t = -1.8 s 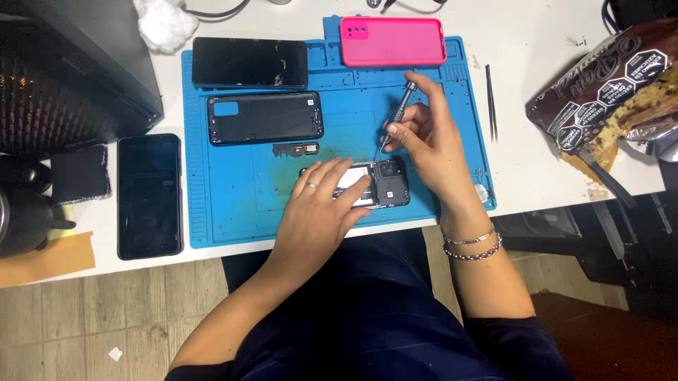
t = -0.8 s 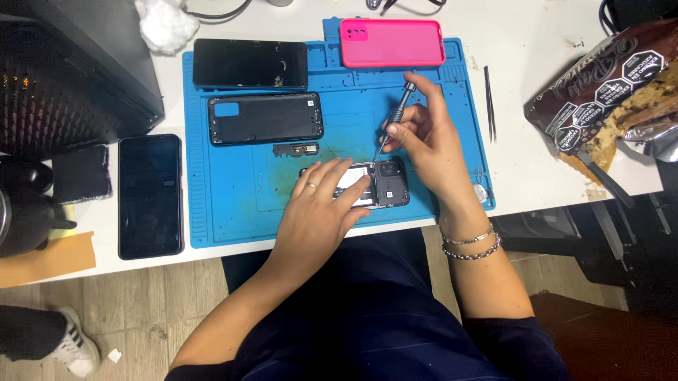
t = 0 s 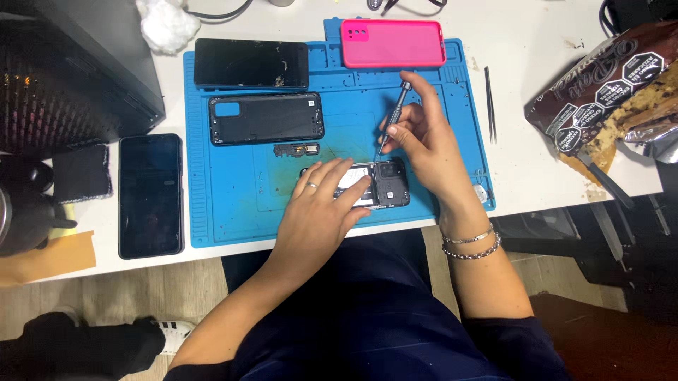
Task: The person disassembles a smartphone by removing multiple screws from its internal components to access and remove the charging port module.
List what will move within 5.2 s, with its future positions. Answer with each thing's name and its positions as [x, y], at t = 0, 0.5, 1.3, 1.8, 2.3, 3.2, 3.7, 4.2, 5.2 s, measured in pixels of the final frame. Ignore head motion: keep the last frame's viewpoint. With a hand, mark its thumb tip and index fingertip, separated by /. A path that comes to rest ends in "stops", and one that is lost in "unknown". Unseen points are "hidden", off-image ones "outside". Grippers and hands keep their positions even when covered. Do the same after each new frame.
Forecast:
precision screwdriver: [394, 116] [394, 118] [395, 118] [398, 117] [397, 117] [347, 218] [326, 223] [306, 233] [298, 248]
left hand: [366, 209]/[368, 179] [367, 210]/[369, 180] [367, 209]/[369, 179] [366, 209]/[368, 179] [367, 209]/[368, 179] [363, 218]/[357, 168] [355, 232]/[348, 245] [370, 223]/[371, 207] [359, 260]/[361, 245]
right hand: [389, 126]/[403, 75] [386, 127]/[402, 82] [389, 126]/[405, 81] [392, 124]/[410, 80] [389, 125]/[405, 79] [344, 236]/[381, 183] [332, 262]/[381, 262] [315, 248]/[317, 223] [307, 259]/[295, 233]

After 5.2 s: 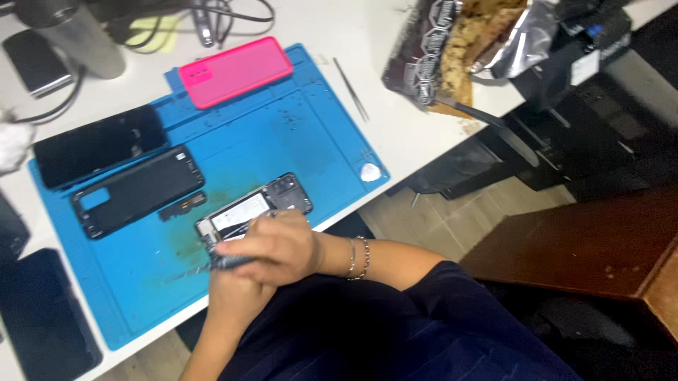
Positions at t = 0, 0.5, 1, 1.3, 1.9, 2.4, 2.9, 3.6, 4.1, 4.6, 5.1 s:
precision screwdriver: [226, 261] [281, 215] [352, 175] [391, 164] [376, 146] [380, 140] [373, 139] [380, 158] [376, 165] [371, 157] [375, 156]
left hand: [300, 268]/[303, 254] [313, 235]/[300, 246] [331, 231]/[331, 224] [326, 235]/[334, 223] [329, 237]/[338, 220] [329, 237]/[339, 220] [329, 238]/[337, 222] [329, 238]/[337, 223] [329, 239]/[337, 222] [315, 265]/[329, 249] [200, 308]/[208, 294]
right hand: [236, 271]/[221, 247] [297, 228]/[277, 203] [352, 190]/[346, 160] [391, 172]/[385, 157] [389, 151]/[368, 145] [377, 155]/[383, 135] [382, 152]/[381, 129] [387, 161]/[387, 152] [390, 164]/[387, 158] [385, 161]/[383, 151] [390, 158]/[387, 151]

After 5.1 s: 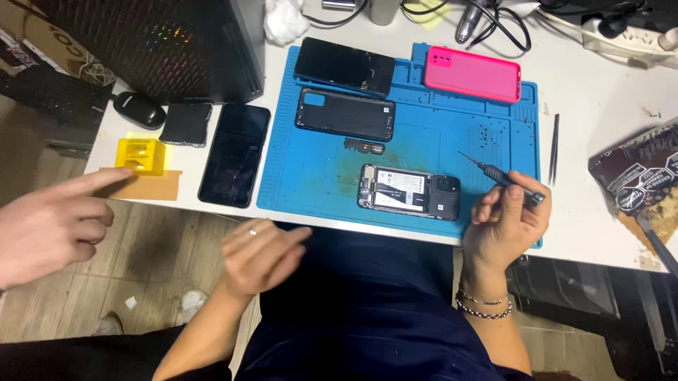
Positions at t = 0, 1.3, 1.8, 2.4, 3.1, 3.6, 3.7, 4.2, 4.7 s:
precision screwdriver: [500, 177] [469, 219] [418, 245] [409, 242] [390, 245] [409, 241] [408, 241] [392, 243] [405, 240]
yellow magnetizer block: [140, 156] [227, 181] [375, 188] [378, 191] [378, 192] [376, 193] [378, 192] [385, 195] [375, 194]
left hand: [304, 249]/[311, 240] [248, 193]/[217, 161] [372, 200]/[373, 173] [372, 204]/[379, 182] [372, 206]/[381, 185] [373, 207]/[378, 183] [373, 206]/[379, 184] [378, 208]/[384, 189] [374, 207]/[375, 186]
right hand: [518, 184]/[514, 175] [485, 241]/[482, 219] [420, 275]/[418, 251] [405, 263]/[407, 244] [392, 273]/[388, 253] [405, 265]/[406, 244] [403, 265]/[405, 244] [392, 268]/[392, 251] [399, 267]/[401, 248]

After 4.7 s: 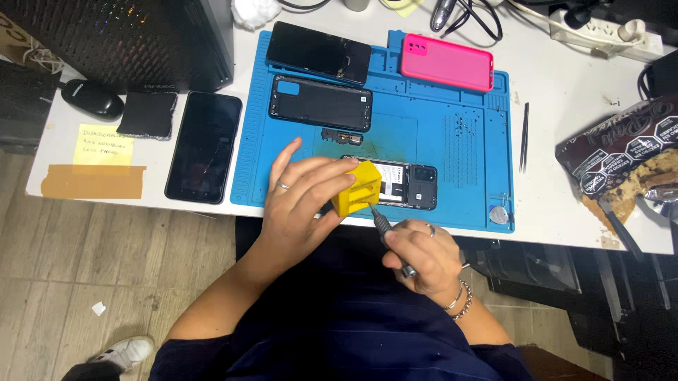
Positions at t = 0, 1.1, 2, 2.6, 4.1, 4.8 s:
precision screwdriver: [387, 233] [384, 232] [471, 205] [459, 138] [453, 128] [459, 123]
yellow magnetizer block: [357, 187] [348, 189] [44, 151] [110, 153] [113, 148] [113, 148]
left hand: [355, 200]/[356, 179] [349, 203]/[349, 180] [61, 180]/[21, 144] [147, 165]/[117, 155] [389, 207]/[383, 167] [387, 206]/[382, 168]
right hand: [382, 260]/[383, 241] [385, 259]/[387, 240] [486, 220]/[487, 208] [471, 125]/[470, 130] [457, 118]/[459, 121] [463, 115]/[466, 116]

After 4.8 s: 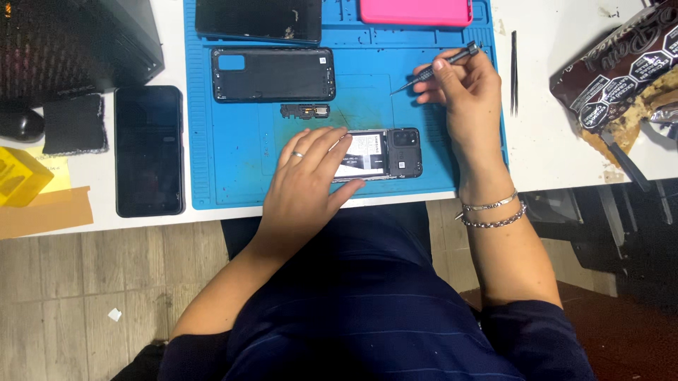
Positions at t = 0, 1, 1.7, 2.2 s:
precision screwdriver: [432, 71] [434, 73] [449, 68] [443, 91]
left hand: [363, 182]/[349, 140] [362, 184]/[348, 142] [400, 138]/[392, 97] [375, 189]/[373, 124]
right hand: [435, 60]/[438, 60] [438, 73]/[442, 64] [451, 67]/[454, 57] [441, 94]/[473, 55]

